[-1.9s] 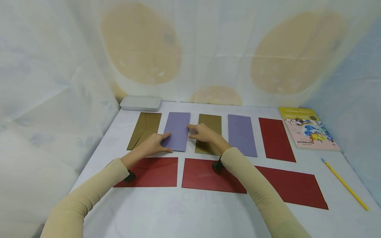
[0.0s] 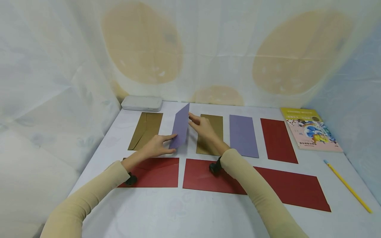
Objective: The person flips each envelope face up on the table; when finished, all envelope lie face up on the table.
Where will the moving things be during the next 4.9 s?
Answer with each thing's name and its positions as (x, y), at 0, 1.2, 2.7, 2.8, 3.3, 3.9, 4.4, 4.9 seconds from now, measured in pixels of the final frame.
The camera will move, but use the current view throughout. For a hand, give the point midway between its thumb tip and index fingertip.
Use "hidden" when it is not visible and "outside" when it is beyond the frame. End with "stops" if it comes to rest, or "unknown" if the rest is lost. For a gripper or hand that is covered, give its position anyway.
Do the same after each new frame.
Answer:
left hand: (177, 143) (180, 137) (166, 137) (165, 138) (165, 144) (165, 146) (169, 148) (170, 146)
right hand: (189, 117) (184, 113) (182, 139) (182, 139) (185, 140) (186, 138) (185, 140) (186, 137)

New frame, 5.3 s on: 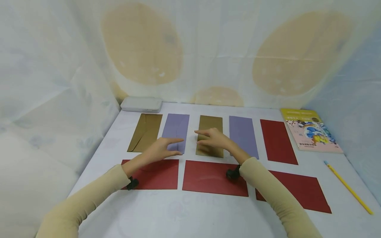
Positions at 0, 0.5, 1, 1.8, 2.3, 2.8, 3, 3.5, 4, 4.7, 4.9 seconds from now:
gold envelope: (210, 136) (210, 136) (210, 135) (210, 133) (210, 133) (212, 132) (214, 131) (216, 129) (215, 130) (213, 130) (211, 130)
left hand: (184, 147) (201, 149) (207, 148) (207, 147) (207, 148) (207, 148) (209, 148) (211, 147) (211, 144) (210, 139) (209, 139)
right hand: (197, 137) (216, 136) (220, 128) (224, 128) (222, 124) (224, 120) (223, 118) (223, 116) (221, 115) (217, 115) (217, 116)

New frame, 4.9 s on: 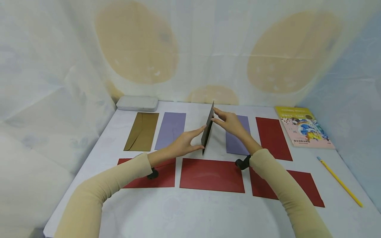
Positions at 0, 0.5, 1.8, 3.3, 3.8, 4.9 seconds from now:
left hand: (205, 137) (197, 136) (195, 145) (203, 144) (217, 146) (236, 146)
right hand: (213, 114) (213, 129) (213, 133) (219, 133) (231, 133) (246, 132)

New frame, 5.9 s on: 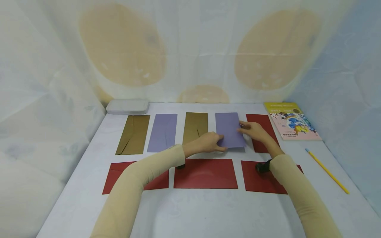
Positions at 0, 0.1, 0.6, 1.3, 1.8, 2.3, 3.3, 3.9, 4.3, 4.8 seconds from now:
purple envelope: (229, 130) (229, 130) (229, 128) (231, 125) (230, 123) (227, 125) (220, 127) (225, 131) (228, 132) (229, 133)
left hand: (224, 146) (224, 145) (224, 143) (228, 142) (230, 140) (230, 134) (218, 134) (219, 142) (220, 145) (220, 146)
right hand: (239, 125) (240, 124) (240, 118) (238, 113) (235, 112) (229, 111) (226, 130) (230, 133) (233, 134) (234, 135)

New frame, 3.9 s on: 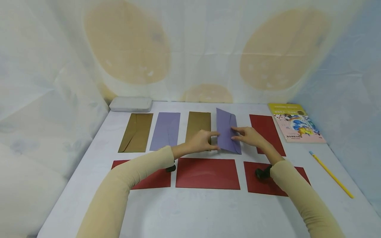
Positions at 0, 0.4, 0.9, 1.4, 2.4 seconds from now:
left hand: (221, 142) (223, 145) (223, 146) (228, 143) (261, 146)
right hand: (232, 133) (235, 135) (237, 136) (241, 132) (270, 132)

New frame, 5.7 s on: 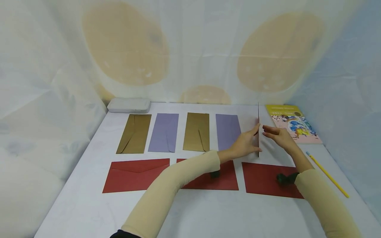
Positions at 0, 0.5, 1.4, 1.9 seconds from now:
left hand: (261, 136) (256, 138) (255, 148) (254, 148)
right hand: (264, 129) (262, 133) (265, 134) (264, 137)

